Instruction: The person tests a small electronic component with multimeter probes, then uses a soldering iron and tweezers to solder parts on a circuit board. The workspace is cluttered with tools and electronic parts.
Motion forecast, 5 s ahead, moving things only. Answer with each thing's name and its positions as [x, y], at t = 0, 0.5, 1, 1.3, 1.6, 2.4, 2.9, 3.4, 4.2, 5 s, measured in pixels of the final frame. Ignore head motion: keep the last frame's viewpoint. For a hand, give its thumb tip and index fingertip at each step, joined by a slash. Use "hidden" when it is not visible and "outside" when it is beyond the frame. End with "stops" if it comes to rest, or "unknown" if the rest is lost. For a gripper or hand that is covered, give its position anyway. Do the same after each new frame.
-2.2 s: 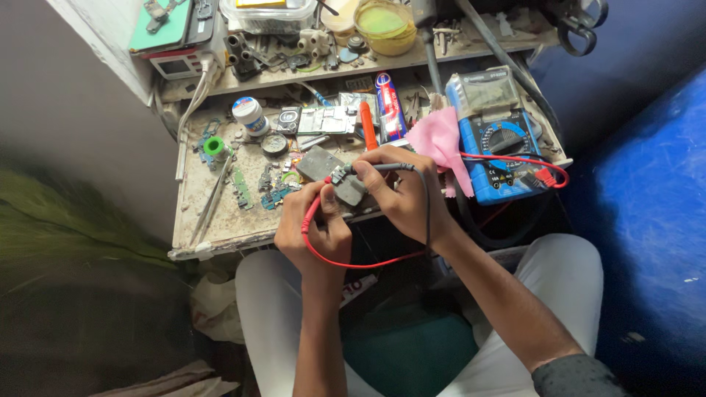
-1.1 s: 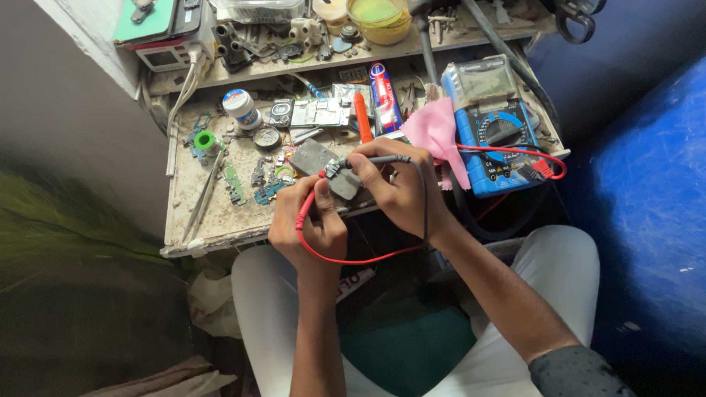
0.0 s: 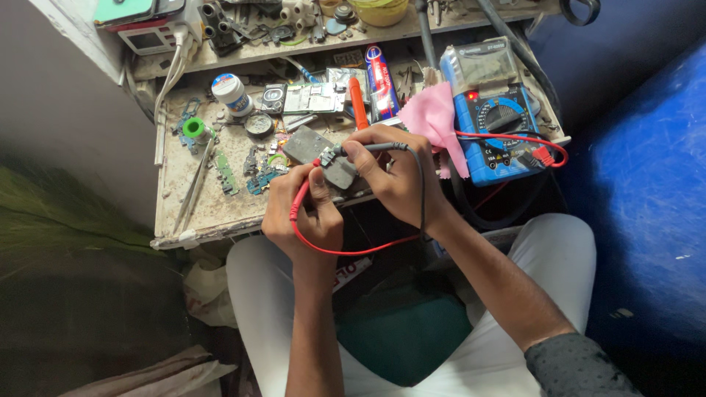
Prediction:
red multimeter probe: [302, 190] [302, 191] [302, 191] [302, 191] [302, 191] [302, 191] [301, 191] [303, 191] [302, 191] [362, 224]
dark grey multimeter probe: [374, 147] [373, 148] [374, 147] [374, 147] [374, 147] [374, 148] [374, 148] [373, 149] [374, 148] [427, 215]
left hand: [317, 166]/[312, 168] [316, 166]/[311, 170] [317, 166]/[312, 168] [316, 166]/[311, 168] [316, 166]/[311, 168] [315, 166]/[310, 169] [316, 166]/[312, 169] [316, 166]/[311, 169] [315, 167]/[312, 170] [372, 217]/[366, 206]
right hand: [350, 148]/[349, 145] [349, 148]/[349, 146] [349, 149]/[348, 146] [349, 148]/[348, 147] [349, 149]/[348, 146] [349, 149]/[348, 146] [349, 149]/[347, 147] [349, 149]/[348, 146] [348, 147]/[348, 145] [395, 209]/[393, 195]

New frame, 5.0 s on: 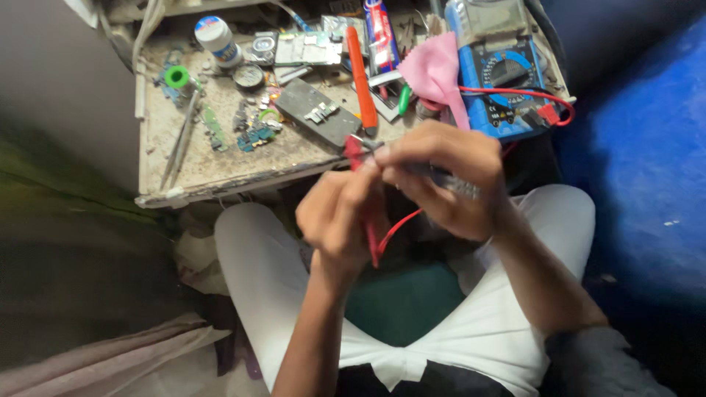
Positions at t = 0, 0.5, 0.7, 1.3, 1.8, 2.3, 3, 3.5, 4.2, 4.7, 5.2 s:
red multimeter probe: [362, 182] [396, 237] hidden hidden hidden hidden hidden hidden hidden hidden hidden
metal tweezers: [181, 139] [181, 139] [181, 139] [181, 139] [190, 128] [141, 89] [283, 66] [299, 83] [303, 109] [307, 111] [195, 126]
small circuit board with silver port: [321, 112] [321, 112] [321, 112] [321, 112] [321, 112] [321, 112] [321, 112] [321, 112] [332, 114] [335, 114] [263, 112]
left hand: [372, 176]/[367, 162] [403, 262]/[401, 257] [414, 263]/[406, 268] [408, 289]/[396, 271] [192, 149]/[169, 143] [139, 120]/[144, 116] [310, 87]/[301, 67] [316, 90]/[302, 63] [316, 107]/[314, 95] [313, 113]/[318, 109] [212, 117]/[204, 121]
right hand: [397, 166]/[395, 151] [420, 247]/[405, 232] [416, 252]/[410, 233] [406, 263]/[399, 243] [407, 260]/[401, 235] stops

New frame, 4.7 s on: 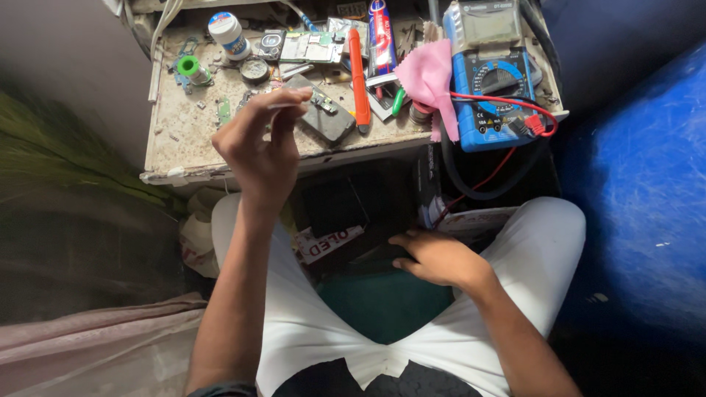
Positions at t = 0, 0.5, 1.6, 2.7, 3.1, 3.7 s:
metal tweezers: [291, 97] [183, 103] [124, 106] [149, 69] [155, 68] [146, 54]
small circuit board with silver port: [323, 104] [253, 97] hidden hidden hidden hidden
long green circuit board: [224, 110] [224, 110] [224, 110] [224, 110] [224, 110] [196, 99]
left hand: [295, 97]/[297, 93] [197, 95]/[186, 97] [119, 102]/[109, 100] [143, 61]/[141, 65] [152, 60]/[152, 63] [123, 39]/[122, 38]

